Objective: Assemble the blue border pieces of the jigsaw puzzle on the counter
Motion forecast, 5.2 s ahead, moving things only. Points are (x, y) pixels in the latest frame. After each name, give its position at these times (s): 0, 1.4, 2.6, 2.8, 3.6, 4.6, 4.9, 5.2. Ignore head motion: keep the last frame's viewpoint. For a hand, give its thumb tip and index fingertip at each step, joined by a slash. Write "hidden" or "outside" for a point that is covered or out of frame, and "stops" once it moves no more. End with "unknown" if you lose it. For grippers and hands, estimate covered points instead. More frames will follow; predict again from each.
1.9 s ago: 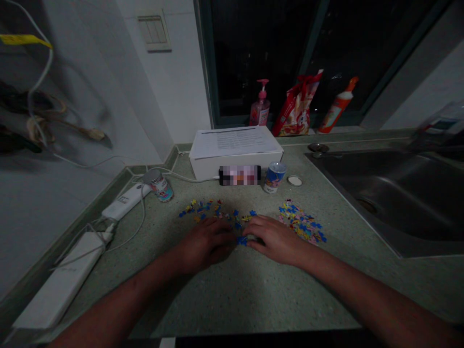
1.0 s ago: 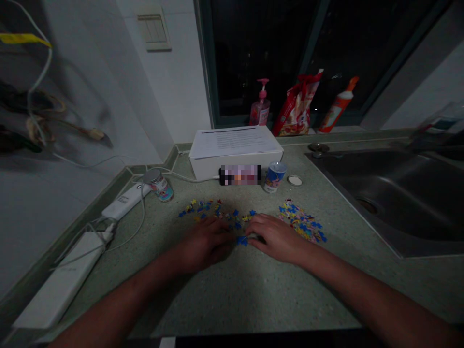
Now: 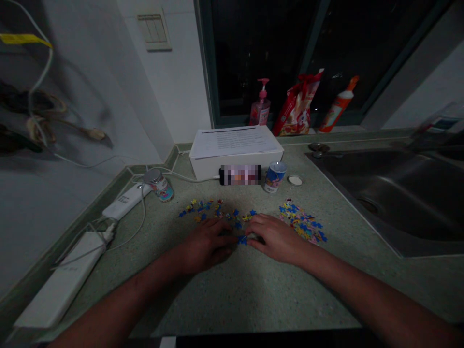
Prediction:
left hand: (232, 250)/(239, 246) (224, 237)/(226, 240) (233, 250)/(237, 250) (233, 250)/(238, 248) (233, 250)/(238, 248) (230, 246)/(236, 243) stops
right hand: (250, 242)/(246, 238) (251, 237)/(249, 236) (252, 238)/(248, 236) (251, 238)/(248, 237) (251, 237)/(247, 238) (278, 177)/(276, 167) (276, 179)/(280, 169) (274, 181)/(282, 170)

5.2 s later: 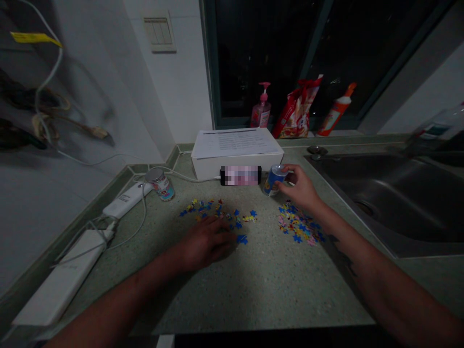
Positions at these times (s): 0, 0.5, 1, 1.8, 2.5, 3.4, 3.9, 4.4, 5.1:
left hand: (231, 245)/(236, 244) (230, 245)/(236, 243) (231, 245)/(236, 243) (230, 245)/(235, 243) (229, 245)/(236, 243) (222, 231)/(225, 233) stops
right hand: (274, 182)/(282, 172) (271, 183)/(279, 173) (271, 186)/(278, 173) (272, 187)/(276, 165) (272, 188)/(275, 167) (277, 186)/(283, 163) (259, 222)/(252, 219) (249, 246)/(246, 236) (249, 242)/(244, 237)

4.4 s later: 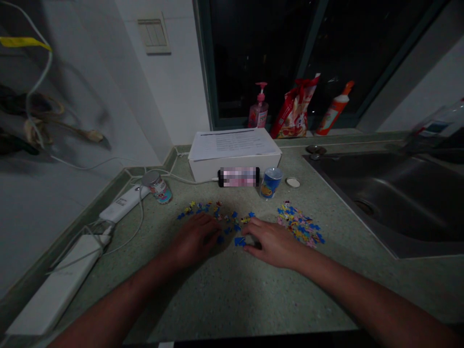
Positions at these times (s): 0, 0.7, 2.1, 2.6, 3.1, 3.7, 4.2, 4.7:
left hand: (218, 232)/(221, 234) (217, 233)/(222, 234) (218, 233)/(223, 236) (218, 233)/(222, 236) (220, 242)/(223, 242) (220, 238)/(226, 234) (224, 236)/(229, 231) (221, 231)/(226, 228)
right hand: (248, 248)/(244, 239) (247, 244)/(243, 240) (253, 235)/(248, 236) (254, 234)/(250, 235) (255, 232)/(251, 233) (251, 231)/(245, 229) (244, 231)/(239, 229) (244, 230)/(241, 229)

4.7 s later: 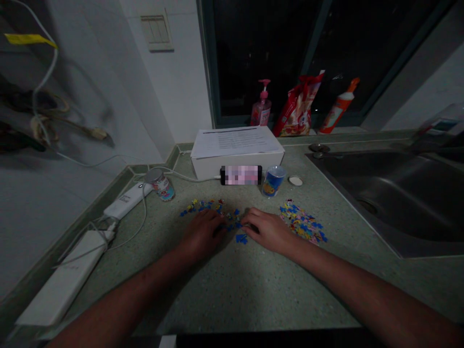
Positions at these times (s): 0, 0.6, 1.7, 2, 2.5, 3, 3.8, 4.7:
blue jigsaw piece: (183, 213) (183, 213) (183, 213) (184, 213) (184, 212) (184, 212) (185, 216) (191, 220)
left hand: (223, 228)/(228, 225) (226, 232)/(229, 225) (223, 229)/(228, 224) (195, 210)/(201, 208) (180, 209)/(182, 212) (177, 212)/(183, 213) (181, 218)/(183, 215) (187, 221)/(188, 218)
right hand: (246, 228)/(243, 227) (253, 227)/(248, 228) (251, 226)/(246, 228) (255, 219)/(248, 219) stops

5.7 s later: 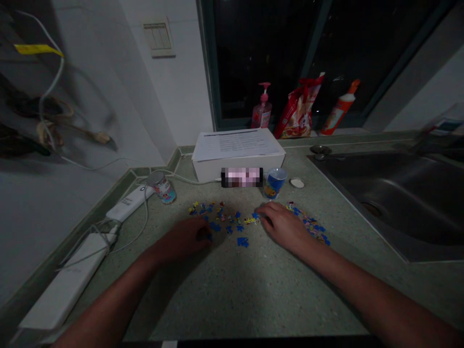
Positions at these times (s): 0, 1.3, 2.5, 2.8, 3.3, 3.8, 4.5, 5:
blue jigsaw piece: (256, 216) (260, 220) (263, 224) (262, 228) (255, 238) (252, 241) stops
left hand: (206, 242)/(207, 237) (212, 245)/(211, 238) (239, 253)/(244, 247) stops
right hand: (263, 216)/(254, 215) (262, 224)/(256, 219) (268, 226)/(264, 227) (266, 230)/(263, 230) (259, 241)/(255, 238) (255, 243)/(252, 240) (257, 234)/(253, 236) (266, 220)/(263, 223)

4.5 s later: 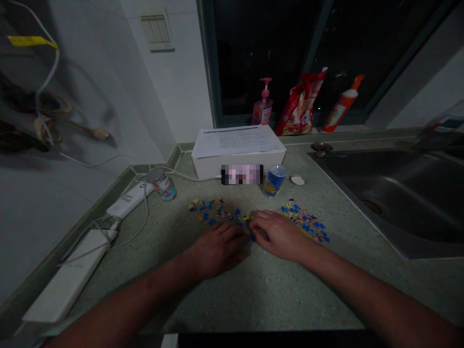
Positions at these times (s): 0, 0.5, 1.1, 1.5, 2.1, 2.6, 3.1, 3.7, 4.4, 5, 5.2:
left hand: (243, 255)/(249, 240) (221, 225)/(225, 224) (210, 216)/(213, 217) (210, 216)/(213, 218) (210, 216)/(214, 219) stops
right hand: (257, 231)/(253, 233) (266, 217)/(263, 220) (266, 218)/(263, 220) stops

